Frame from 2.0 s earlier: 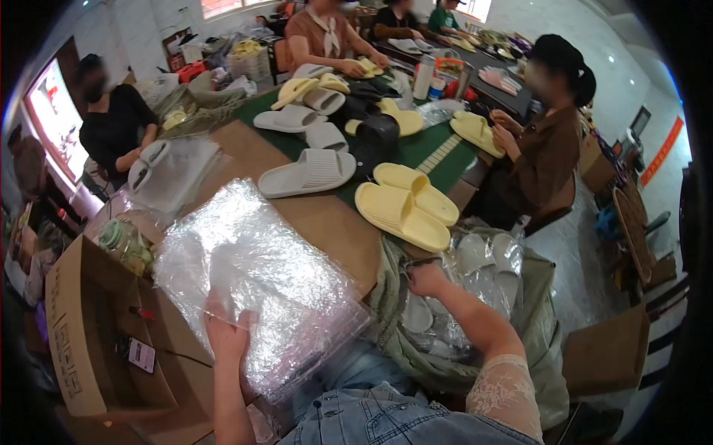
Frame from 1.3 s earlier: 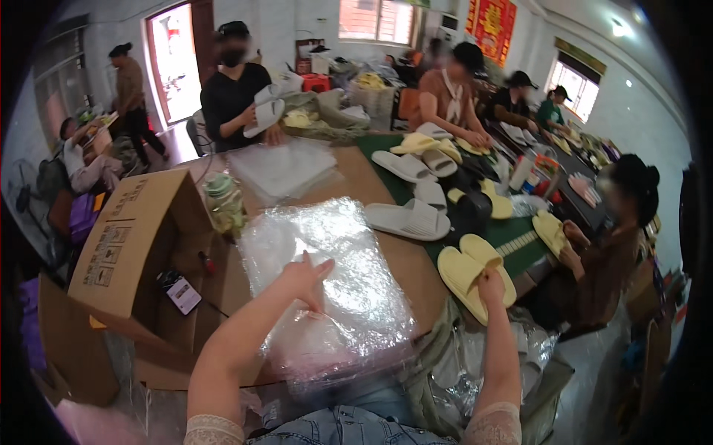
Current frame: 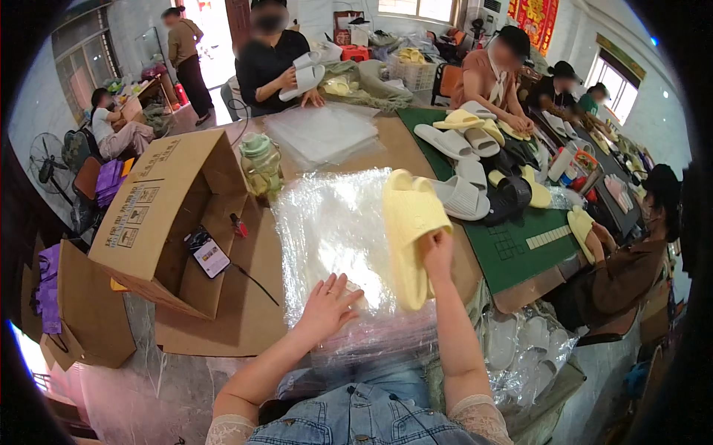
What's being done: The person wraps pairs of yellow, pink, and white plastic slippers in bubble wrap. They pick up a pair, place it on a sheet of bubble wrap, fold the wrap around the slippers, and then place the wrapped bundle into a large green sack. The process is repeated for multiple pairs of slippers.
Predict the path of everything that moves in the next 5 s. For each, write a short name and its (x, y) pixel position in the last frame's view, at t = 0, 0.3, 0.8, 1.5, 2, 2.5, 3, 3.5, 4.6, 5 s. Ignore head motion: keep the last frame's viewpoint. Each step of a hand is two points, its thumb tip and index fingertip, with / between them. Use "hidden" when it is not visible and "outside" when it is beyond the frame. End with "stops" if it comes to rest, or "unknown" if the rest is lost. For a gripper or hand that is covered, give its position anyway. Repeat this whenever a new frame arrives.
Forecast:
pair of yellow slippers: (413, 234) (461, 269) (475, 265) (490, 261) stops
clear plastic bag: (343, 254) (355, 256) (359, 263) (365, 252) (429, 219) (364, 257) (358, 253) (354, 255) (365, 249) (364, 249)
left hand: (357, 316)/(360, 291) (378, 334)/(385, 296) (373, 305)/(362, 256) (356, 277)/(334, 245) (365, 293)/(356, 250) (323, 244)/(305, 214) (307, 225)/(274, 186) (301, 238)/(270, 204) (308, 225)/(271, 191) (312, 223)/(275, 193)
right hand: (425, 232)/(423, 236) (465, 267)/(462, 260) (482, 267)/(483, 271) (421, 262)/(428, 247) (481, 185)/(485, 189) (333, 319)/(332, 292) (372, 313)/(376, 288) (419, 286)/(426, 275) (446, 263)/(439, 273) (444, 266)/(437, 251)

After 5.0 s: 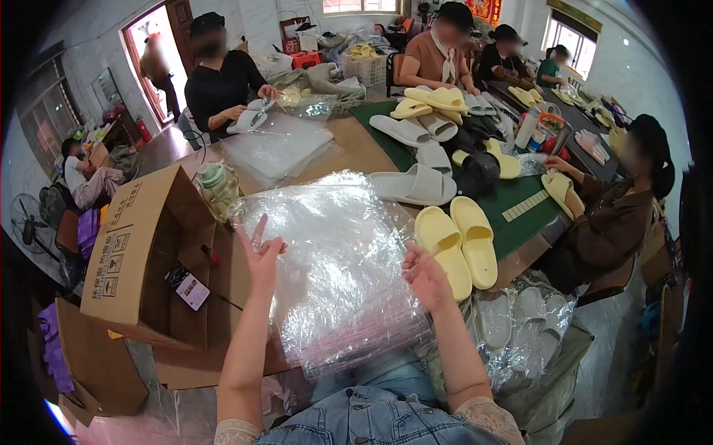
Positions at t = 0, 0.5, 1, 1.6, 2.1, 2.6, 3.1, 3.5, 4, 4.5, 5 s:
pair of yellow slippers: (457, 246) (457, 246) (457, 246) (451, 244) (460, 237) (426, 271) (408, 322) (394, 335) (399, 320) (389, 322) (391, 312)
clear plastic bag: (332, 256) (334, 250) (332, 258) (329, 261) (336, 258) (327, 263) (327, 259) (326, 263) (331, 268) (313, 258) (338, 262)
left hand: (278, 240)/(238, 217) (283, 232)/(243, 215) (335, 263)/(320, 224) (345, 274)/(332, 233) (344, 274)/(326, 236) (343, 327)/(346, 298) (336, 294)/(345, 279) (337, 275)/(347, 261) (351, 293)/(365, 281) (336, 254)/(331, 225) (364, 275)/(363, 244)
right hand: (417, 258)/(409, 244) (395, 260)/(390, 250) (375, 292)/(386, 271) (463, 250)/(479, 240) (472, 240)/(476, 245) (449, 272)/(449, 264) (437, 330)/(434, 315) (413, 335)/(422, 331) (410, 313)/(421, 310) (394, 326)/(404, 321) (396, 317)/(406, 314)

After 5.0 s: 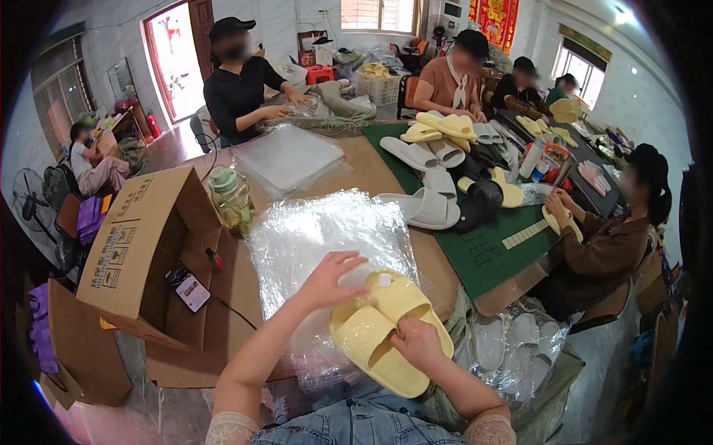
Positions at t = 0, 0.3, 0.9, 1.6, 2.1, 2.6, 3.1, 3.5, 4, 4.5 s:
pair of yellow slippers: (390, 329) (384, 324) (368, 325) (368, 326) (360, 318) (344, 274) (342, 280) (338, 276) (406, 342) (516, 364)
clear plastic bag: (340, 278) (337, 281) (330, 283) (322, 287) (326, 289) (337, 282) (339, 284) (337, 280) (404, 340) (516, 364)
left hand: (364, 292)/(365, 263) (372, 338)/(366, 308) (383, 333)/(378, 325) (379, 334)/(378, 328) (390, 336)/(393, 327) (375, 351)/(377, 345) (305, 286)/(291, 264) (319, 301)/(299, 274) (322, 312)/(309, 283) (321, 313)/(308, 286)
right hand: (392, 335)/(402, 333) (381, 332)/(391, 330) (378, 334)/(384, 328) (378, 335)/(383, 330) (369, 326)/(374, 320) (339, 272)/(351, 270) (379, 377)/(376, 377) (337, 270)/(349, 270) (412, 346)/(419, 342) (511, 375)/(517, 375)

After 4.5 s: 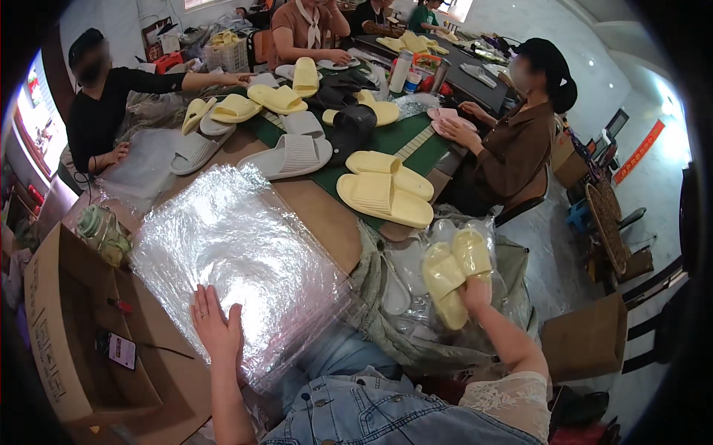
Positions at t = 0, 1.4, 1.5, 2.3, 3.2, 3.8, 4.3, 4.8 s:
pair of yellow slippers: (457, 274) (444, 286) stops
pair of yellow slippers: (385, 189) (382, 213) (376, 213) (243, 255) (283, 223) (368, 263) (365, 272) (355, 274)
clear plastic bag: (457, 274) (445, 283) stops
clear plastic bag: (239, 267) (239, 267) (239, 267) (239, 267) (206, 283) (211, 280) (214, 277) (210, 260)
left hand: (235, 308)/(209, 287) (242, 306)/(213, 290) (241, 306)/(212, 291) (231, 310)/(200, 295) (274, 324)/(254, 296) (271, 317)/(252, 296) (251, 294)/(248, 292) (209, 284)/(216, 276)
right hand: (457, 286)/(464, 283) (393, 212)/(396, 208) (388, 213)/(390, 209) (238, 253)/(246, 246) (295, 222)/(301, 225) (376, 258)/(373, 243) (371, 268)/(368, 254) (365, 268)/(361, 251)

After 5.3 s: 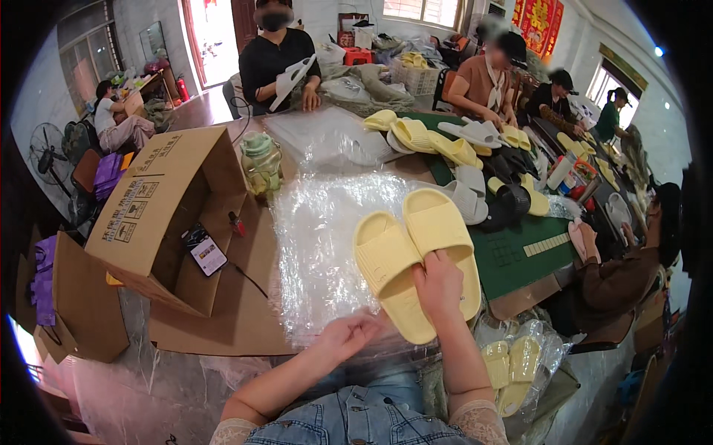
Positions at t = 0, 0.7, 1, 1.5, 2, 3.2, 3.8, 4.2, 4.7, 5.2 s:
pair of yellow slippers: (417, 261) (435, 288) (413, 320) (407, 328) (372, 274) (372, 259) (410, 316) (550, 369) (526, 405) (520, 407)
clear plastic bag: (351, 256) (348, 255) (351, 252) (358, 258) (369, 267) (368, 258) (409, 315) (549, 370) (526, 406) (520, 408)
left hand: (365, 320)/(375, 313) (343, 319)/(337, 288) (356, 286)/(356, 281) (376, 296)/(378, 289) (379, 335)/(388, 327) (336, 280)/(331, 252) (327, 282)/(321, 253) stops
right hand: (416, 266)/(425, 264) (462, 289)/(465, 275) (436, 326)/(434, 305) (410, 331)/(418, 327) (375, 280)/(383, 275) (361, 256)/(380, 259) (406, 324)/(415, 324) (550, 374)/(553, 378) (529, 405)/(523, 404) (529, 403)/(528, 406)

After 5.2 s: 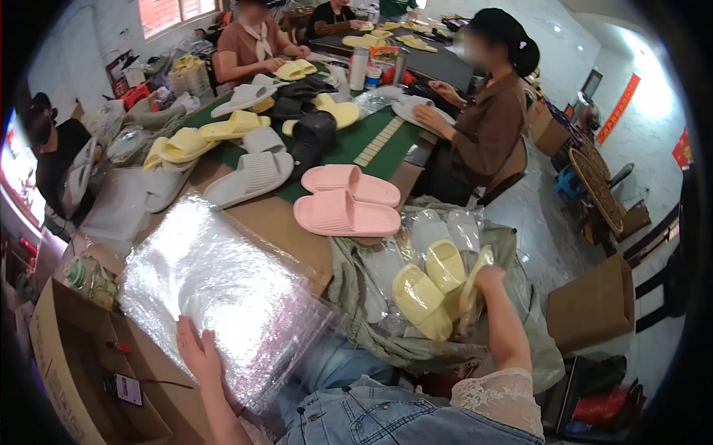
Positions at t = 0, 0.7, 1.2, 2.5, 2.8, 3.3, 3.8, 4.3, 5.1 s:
pair of yellow slippers: (472, 289) (451, 328) stops
pair of pink slippers: (348, 201) (343, 200) (354, 232) (344, 246) (248, 262) (237, 278) (326, 242) (326, 260) (311, 336)
clear plastic bag: (472, 289) (451, 328) stops
clear plastic bag: (223, 295) (223, 295) (221, 290) (190, 271) (204, 272) (202, 307) (219, 299) (213, 297) (211, 294)
left hand: (205, 335)/(186, 320) (216, 330)/(192, 319) (257, 339)/(241, 317) (175, 315)/(177, 310) (207, 332)/(208, 322) (236, 392)/(224, 368) (224, 378)/(219, 357) (210, 329)/(209, 328) (238, 316)/(231, 306)
right hand: (480, 274)/(482, 274) (350, 194)/(351, 190) (362, 229)/(366, 227) (356, 246)/(351, 233) (273, 264)/(261, 245) (256, 277)/(240, 272) (352, 236)/(339, 225) (358, 251)/(341, 240) (320, 335)/(323, 327)

